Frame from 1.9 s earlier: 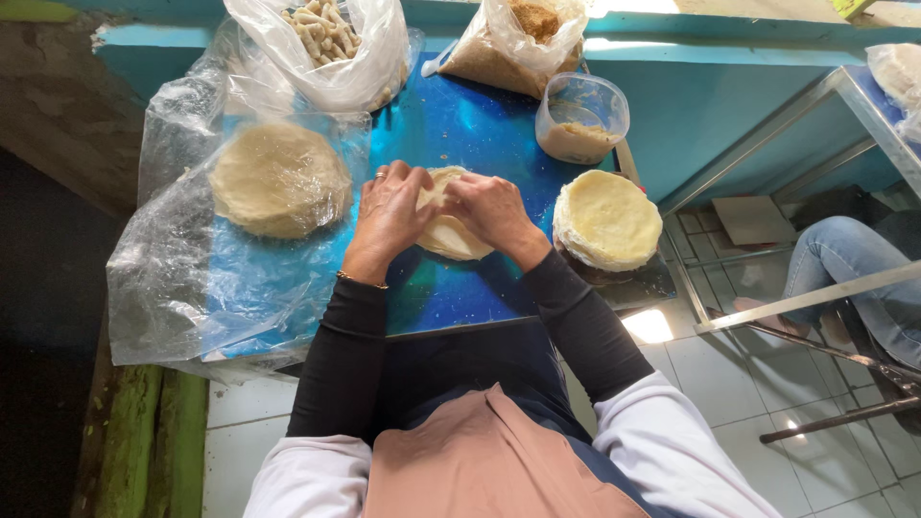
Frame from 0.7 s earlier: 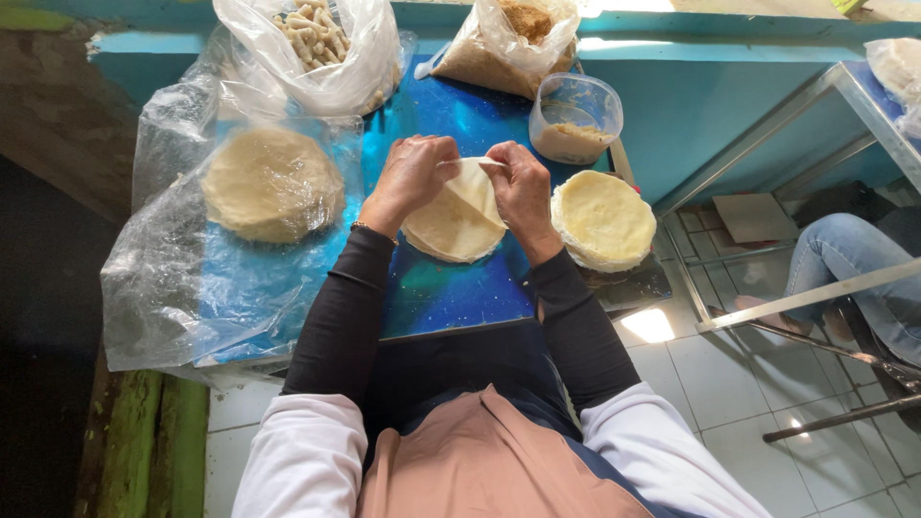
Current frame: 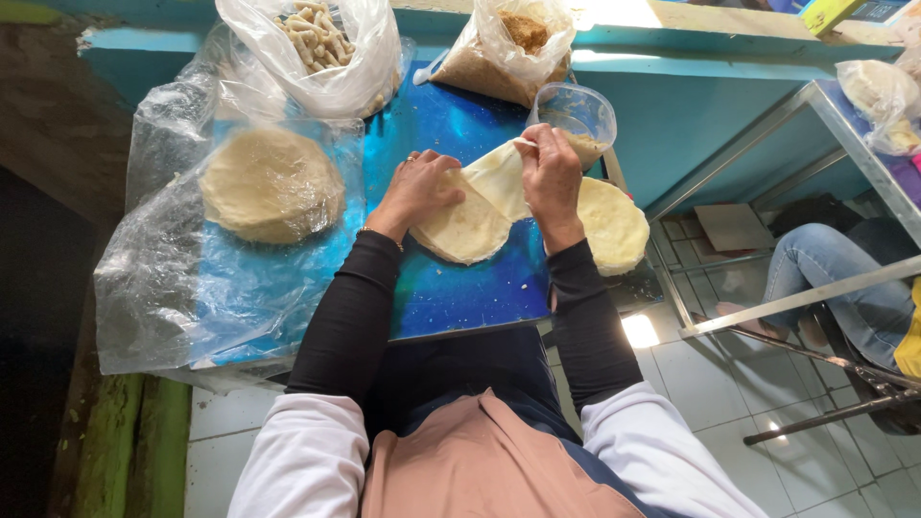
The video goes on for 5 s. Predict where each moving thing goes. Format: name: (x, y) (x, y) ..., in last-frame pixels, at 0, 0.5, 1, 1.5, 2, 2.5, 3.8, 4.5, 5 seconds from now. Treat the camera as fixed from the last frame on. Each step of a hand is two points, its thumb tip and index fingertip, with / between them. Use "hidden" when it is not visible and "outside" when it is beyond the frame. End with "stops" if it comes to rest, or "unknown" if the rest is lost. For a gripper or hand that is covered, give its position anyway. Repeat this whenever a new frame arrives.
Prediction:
thin round pastry wrapper: (499, 177) (547, 150) (649, 193) (612, 219) stops
thin round pastry wrapper: hidden hidden hidden hidden hidden hidden (446, 210) (454, 201) (470, 174)
left hand: (461, 198)/(458, 167) (497, 201)/(489, 134) (608, 186)/(602, 188) (589, 191)/(585, 186) (574, 190)/(573, 177) (555, 207)/(548, 188) (441, 226)/(439, 192) (439, 239)/(429, 168) (438, 239)/(425, 165)
right hand: (518, 138)/(526, 136) (549, 132)/(558, 126) (653, 168)/(658, 169) (623, 192)/(630, 192) (617, 196)/(631, 185) (635, 194)/(644, 186) (448, 218)/(455, 209) (456, 184)/(468, 181) (478, 142)/(491, 140)

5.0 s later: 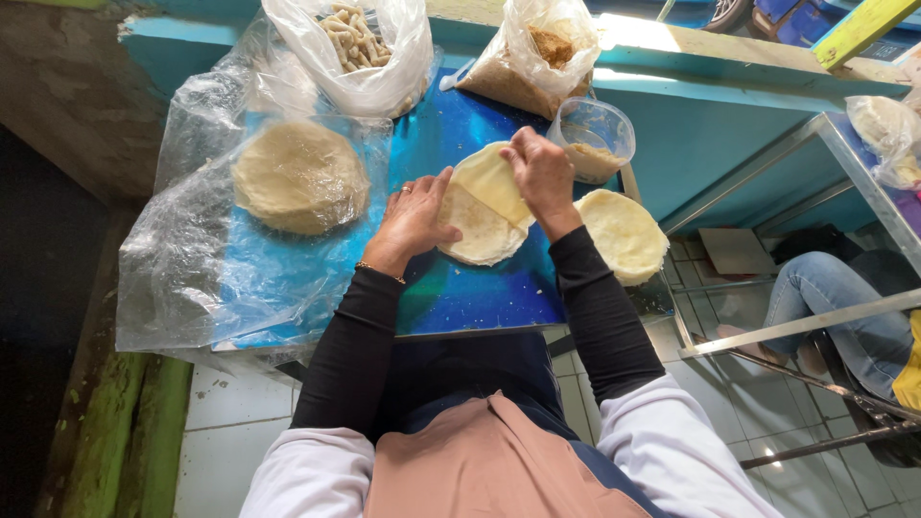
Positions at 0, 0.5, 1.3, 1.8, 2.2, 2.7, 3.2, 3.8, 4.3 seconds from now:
thin round pastry wrapper: (492, 178) (487, 190) (479, 211) (483, 187) (487, 184) (450, 188) (454, 176) (457, 171) (474, 164)
left hand: (455, 240)/(447, 168) (467, 221)/(467, 171) (451, 171)/(471, 165) (447, 173)/(454, 166) (466, 183)/(488, 180) (442, 167)/(459, 173) (466, 170)/(469, 174) (460, 186)/(464, 182) (454, 172)/(463, 170)
right hand: (502, 148)/(515, 147) (549, 90)/(560, 93) (511, 166)/(493, 170) (523, 156)/(515, 159) (525, 144)/(518, 148) (467, 230)/(472, 200) (483, 177)/(478, 178) (461, 201)/(471, 177) (515, 163)/(511, 161)

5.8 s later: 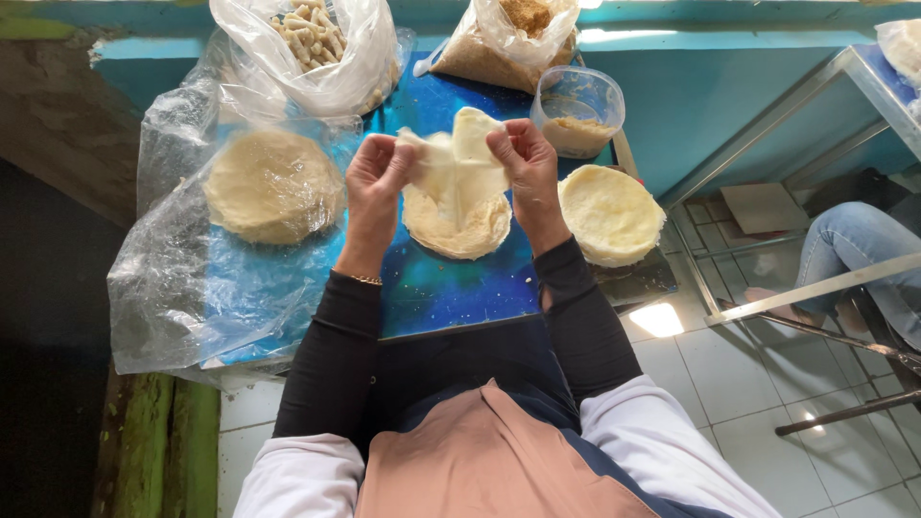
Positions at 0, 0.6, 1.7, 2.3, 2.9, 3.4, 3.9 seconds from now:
thin round pastry wrapper: (476, 155) (478, 177) (581, 178) (597, 214) (602, 209) (616, 207) (616, 207)
thin round pastry wrapper: (432, 167) (435, 183) (416, 195) (409, 202) (410, 207) (417, 209) (433, 183)
left hand: (407, 146)/(408, 150) (415, 160)/(430, 158) (377, 139)/(376, 145) (399, 145)/(396, 152) (404, 146)/(400, 154) (428, 157)/(426, 162) (420, 156)/(420, 152)
right hand: (494, 135)/(494, 134) (494, 137)/(494, 138) (621, 105)/(624, 103) (617, 177)/(615, 169) (626, 170)/(624, 149) (651, 165)/(659, 147) (433, 222)/(439, 160)

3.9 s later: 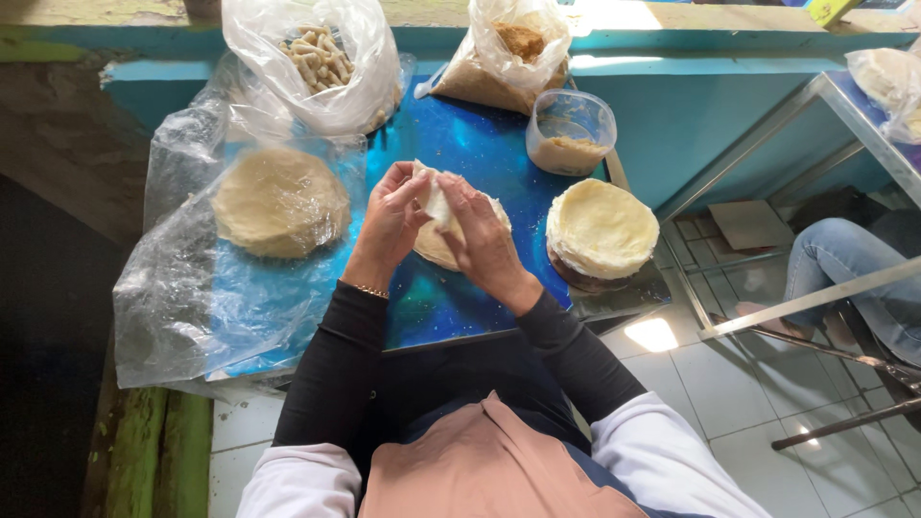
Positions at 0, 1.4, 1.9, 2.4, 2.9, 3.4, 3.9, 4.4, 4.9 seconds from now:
thin round pastry wrapper: (436, 199) (478, 215) (470, 241) (532, 250) (620, 231) (600, 225) stops
left hand: (423, 172)/(423, 169) (451, 214)/(447, 204) (477, 222)/(480, 221) (569, 212)/(562, 208) (630, 210)/(623, 197) (598, 198)/(595, 170) (564, 204)/(576, 180) (568, 231)/(558, 189) (419, 223)/(395, 212)
right hand: (436, 236)/(443, 176) (515, 208)/(515, 193) (505, 217)/(503, 207) (567, 233)/(570, 221) (659, 206)/(653, 209) (625, 185)/(635, 175) (633, 218)/(646, 193) (595, 274)/(595, 258) (488, 276)/(495, 250)

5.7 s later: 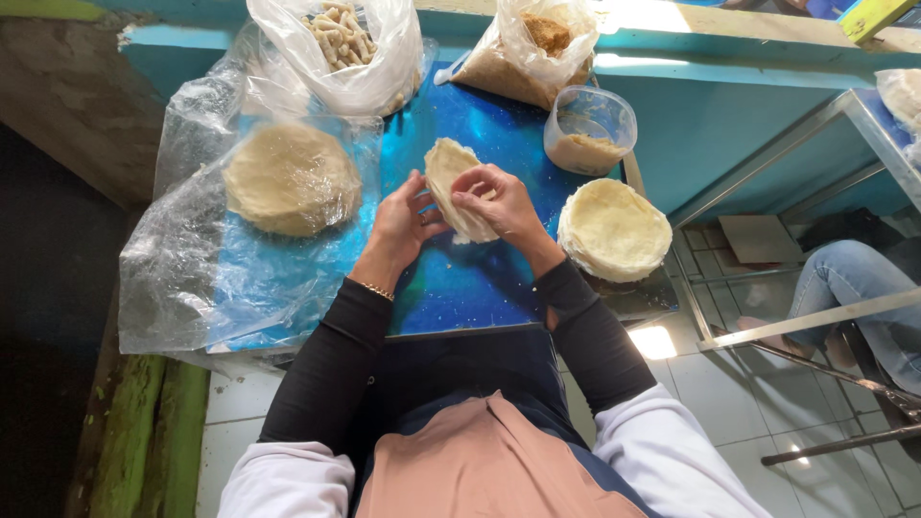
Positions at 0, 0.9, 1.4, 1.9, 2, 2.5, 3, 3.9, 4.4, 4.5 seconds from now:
left hand: (415, 174)/(442, 175) (431, 184)/(445, 178) (432, 184)/(444, 180) (430, 183)/(438, 182) (431, 184)/(437, 183) (428, 184)/(437, 182) (453, 211)/(443, 174) (438, 199)/(447, 173) stops
right hand: (455, 201)/(457, 190) (451, 199)/(457, 194) (461, 192)/(460, 191) (457, 221)/(464, 212) (457, 215)/(461, 211) (454, 218)/(460, 213) (463, 199)/(463, 202) (460, 204)/(464, 201) (472, 188)/(470, 190) (474, 187)/(471, 191)

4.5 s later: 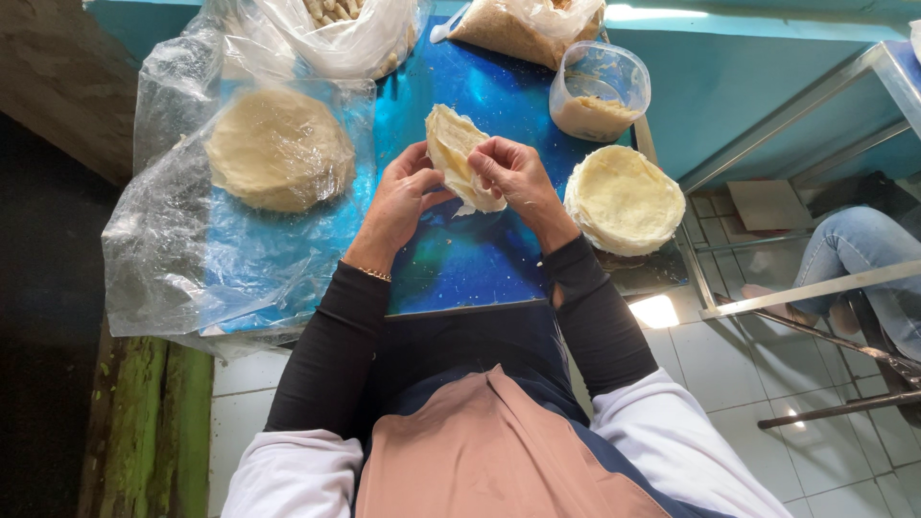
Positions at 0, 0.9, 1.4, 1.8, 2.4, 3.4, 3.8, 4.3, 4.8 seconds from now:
small stack of round pastry wrappers: (462, 160) (460, 158) (462, 158) (459, 163) (463, 162) (463, 164) (458, 171) (452, 186) (456, 169)
thin round pastry wrapper: hidden hidden hidden (464, 171) (469, 165) (472, 167) (487, 137) (494, 137) (502, 137)
left hand: (440, 173)/(447, 141) (451, 179)/(442, 144) (460, 188)/(442, 140) (448, 191)/(438, 145) (443, 184)/(441, 143) (436, 162)/(437, 140) (434, 167)/(437, 147) (440, 162)/(433, 144) (426, 148)/(430, 137)
right hand: (474, 156)/(472, 161) (465, 186)/(466, 183) (466, 179)/(466, 182) (481, 161)/(479, 164) (478, 157)/(490, 155) (483, 131)/(488, 135) (473, 141)/(480, 135) (460, 157)/(466, 146) (474, 138)/(479, 139)

